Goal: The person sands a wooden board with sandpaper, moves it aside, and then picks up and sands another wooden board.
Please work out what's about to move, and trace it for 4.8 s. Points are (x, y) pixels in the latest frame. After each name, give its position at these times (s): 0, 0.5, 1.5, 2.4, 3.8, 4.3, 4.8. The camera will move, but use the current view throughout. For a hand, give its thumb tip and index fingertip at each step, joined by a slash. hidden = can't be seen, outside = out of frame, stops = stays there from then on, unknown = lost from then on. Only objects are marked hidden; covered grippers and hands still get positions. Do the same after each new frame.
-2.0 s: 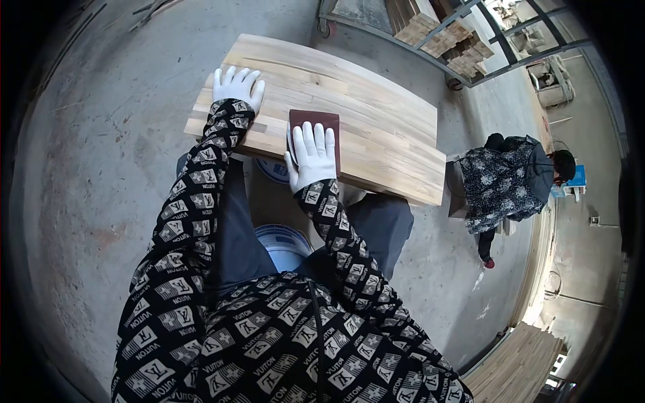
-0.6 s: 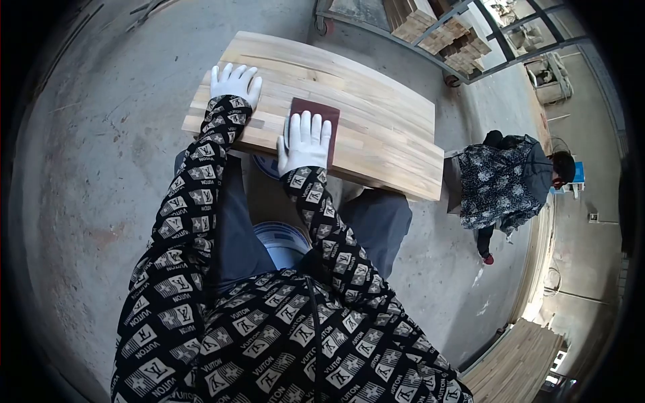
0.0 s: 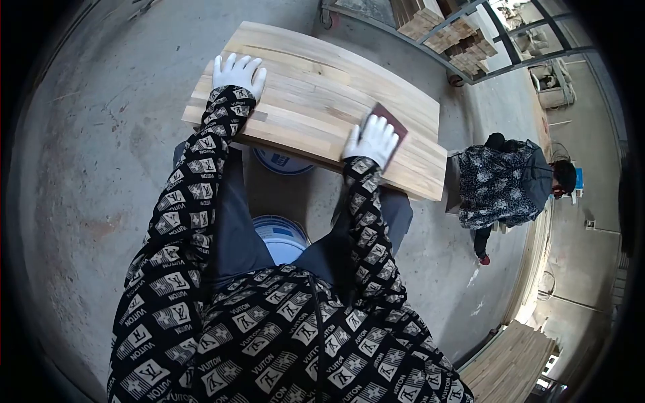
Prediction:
dark red sandpaper: (382, 135) (392, 138) (410, 149) (378, 136) (421, 147) (352, 124) (364, 123)
right hand: (354, 128)/(375, 115) (365, 136)/(383, 120) (384, 143)/(403, 133) (348, 135)/(368, 118) (400, 140)/(415, 128) (327, 132)/(341, 109) (331, 123)/(352, 105)

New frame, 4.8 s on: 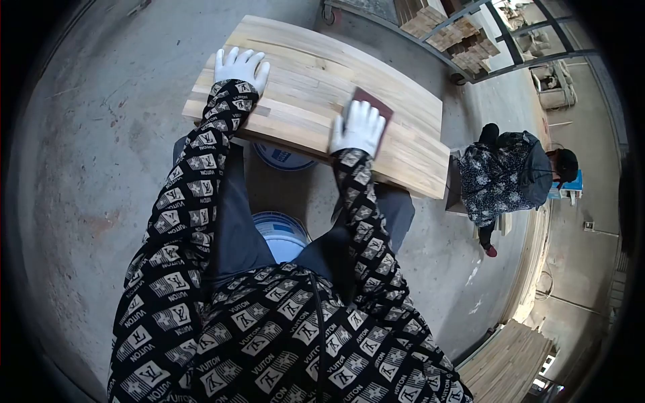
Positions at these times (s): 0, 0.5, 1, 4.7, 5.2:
dark red sandpaper: (368, 120) (405, 142) (372, 139) hidden hidden
right hand: (335, 119)/(356, 101) (374, 138)/(392, 122) (341, 136)/(365, 122) unknown

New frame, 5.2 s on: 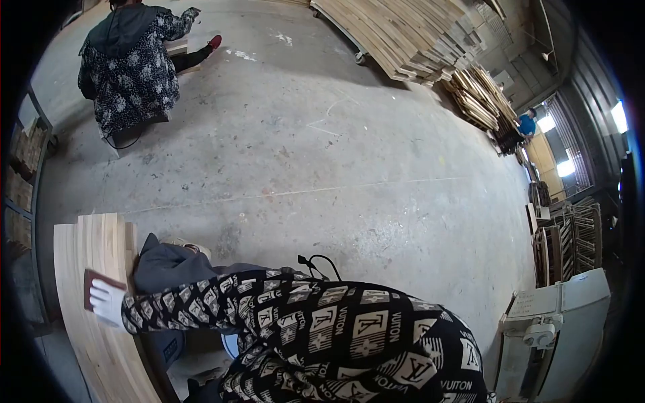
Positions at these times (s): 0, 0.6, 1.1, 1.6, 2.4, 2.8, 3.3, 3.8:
dark red sandpaper: hidden (97, 249) (112, 344) (105, 317) (106, 325) (94, 285) (117, 357) (91, 255)

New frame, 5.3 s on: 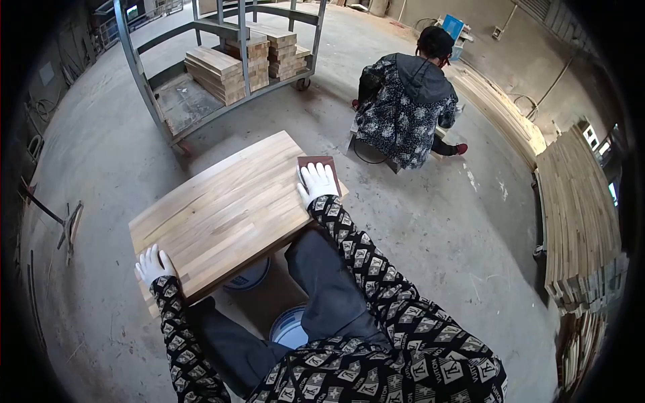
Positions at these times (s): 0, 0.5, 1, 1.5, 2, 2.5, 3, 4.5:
dark red sandpaper: (319, 178) (242, 219) (245, 208) (301, 189) (242, 244) (231, 253) (219, 287) (162, 275)
left hand: (161, 254)/(154, 247) (161, 254)/(155, 247) (161, 253)/(154, 247) (161, 253)/(154, 246) (179, 256)/(170, 242) (258, 281)/(237, 256) (235, 303)/(226, 286) (184, 273)/(170, 257)
right hand: (295, 186)/(302, 168) (232, 242)/(226, 221) (229, 226)/(229, 204) (280, 204)/(281, 185) (231, 261)/(225, 247) (221, 279)/(223, 247) (221, 338)/(223, 287) (255, 195)/(259, 178)

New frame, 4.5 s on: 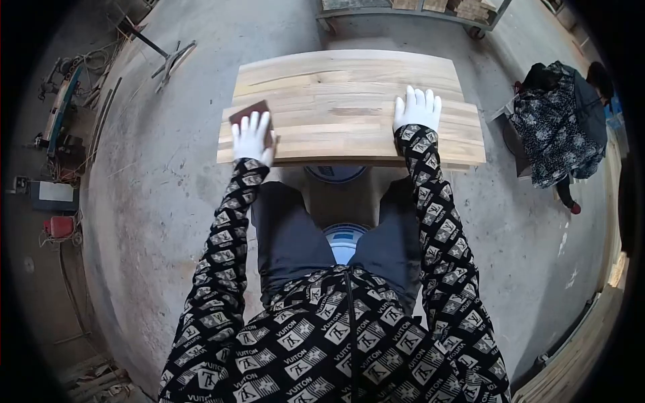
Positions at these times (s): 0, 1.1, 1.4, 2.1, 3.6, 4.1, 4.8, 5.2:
dark red sandpaper: (252, 127) (352, 120) (251, 131) (290, 126) (310, 118) (334, 118) (306, 126) (256, 134)
left hand: (277, 135)/(271, 113) (368, 135)/(367, 107) (277, 138)/(267, 118) (316, 140)/(307, 115) (333, 133)/(329, 107) (357, 130)/(348, 103) (333, 138)/(322, 113) (287, 150)/(275, 124)

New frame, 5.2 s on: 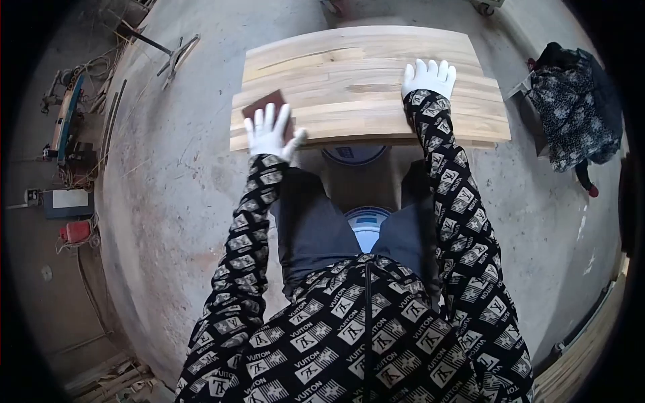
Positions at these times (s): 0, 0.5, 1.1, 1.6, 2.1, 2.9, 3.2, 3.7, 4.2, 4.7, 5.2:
dark red sandpaper: (268, 118) (367, 112) (292, 110) (245, 122) (369, 111) (346, 95) (231, 116) (346, 96) (298, 85) (244, 117) (369, 118)
left hand: (302, 132)/(287, 105) (394, 130)/(391, 102) (321, 113)/(309, 95) (275, 122)/(264, 106) (386, 129)/(388, 102) (368, 111)/(366, 84) (260, 107)/(246, 96) (372, 110)/(368, 85) (328, 89)/(315, 70) (273, 119)/(262, 102) (389, 139)/(389, 108)

